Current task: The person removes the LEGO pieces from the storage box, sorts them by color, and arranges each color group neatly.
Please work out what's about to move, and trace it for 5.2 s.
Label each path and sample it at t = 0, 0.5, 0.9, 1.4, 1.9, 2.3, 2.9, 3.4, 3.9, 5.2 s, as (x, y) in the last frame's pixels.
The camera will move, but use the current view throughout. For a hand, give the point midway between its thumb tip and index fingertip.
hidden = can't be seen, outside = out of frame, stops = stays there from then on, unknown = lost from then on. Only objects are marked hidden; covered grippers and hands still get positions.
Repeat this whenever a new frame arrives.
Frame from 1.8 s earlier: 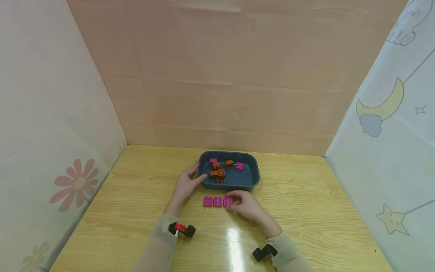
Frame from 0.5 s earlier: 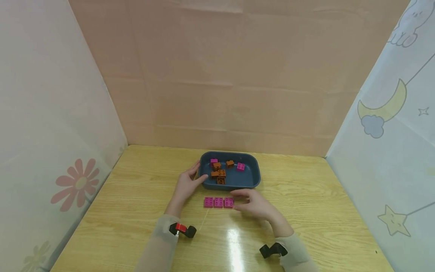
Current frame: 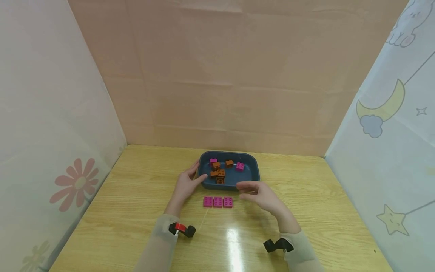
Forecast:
right hand: (242, 193) (240, 177) (240, 167) (239, 164) (239, 165) (239, 165) (237, 166) stops

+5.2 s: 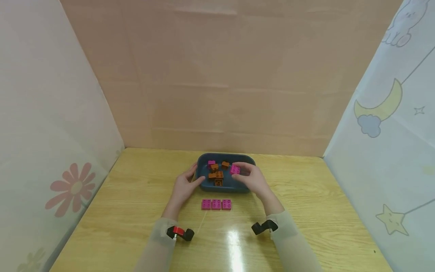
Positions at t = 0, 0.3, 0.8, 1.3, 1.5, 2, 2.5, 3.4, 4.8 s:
pink LEGO brick: (235, 170) (238, 174) (239, 175) (243, 181) (245, 184) (244, 192) (244, 199) (239, 204) (238, 205)
right hand: (235, 171) (239, 175) (240, 176) (244, 183) (246, 186) (246, 195) (246, 202) (240, 209) (239, 207)

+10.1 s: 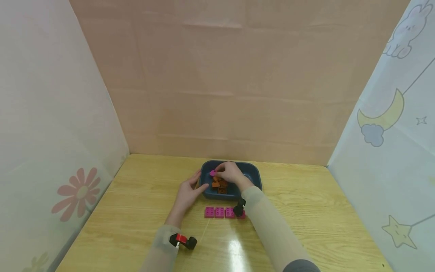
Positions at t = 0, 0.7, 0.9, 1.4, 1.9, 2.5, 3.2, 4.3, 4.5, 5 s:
pink LEGO brick: (213, 173) (214, 172) (216, 171) (219, 169) (222, 170) (227, 171) (237, 174) (249, 180) (252, 182) (263, 193)
right hand: (217, 174) (217, 171) (219, 170) (222, 170) (223, 171) (228, 172) (239, 174) (252, 182) (255, 183) (268, 196)

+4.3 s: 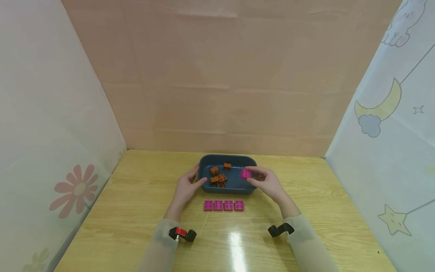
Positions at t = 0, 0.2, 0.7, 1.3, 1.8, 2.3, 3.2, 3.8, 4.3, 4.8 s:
pink LEGO brick: (246, 174) (249, 175) (261, 187) (259, 199) (254, 204) (250, 204) stops
right hand: (250, 176) (253, 177) (265, 190) (263, 201) (257, 207) (254, 207) (254, 207) (260, 198) (236, 175) (224, 178)

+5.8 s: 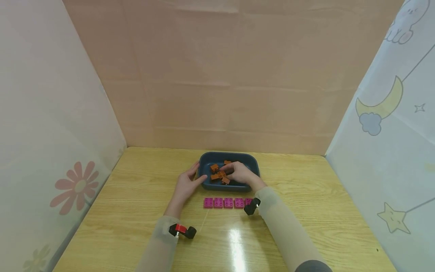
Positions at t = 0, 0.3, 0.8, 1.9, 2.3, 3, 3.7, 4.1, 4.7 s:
orange LEGO brick: (222, 175) (223, 173) (224, 169) (231, 184) (225, 194) (217, 205) (211, 214) (209, 216) (208, 216)
right hand: (226, 175) (228, 174) (228, 170) (235, 186) (229, 197) (220, 208) (213, 218) stops

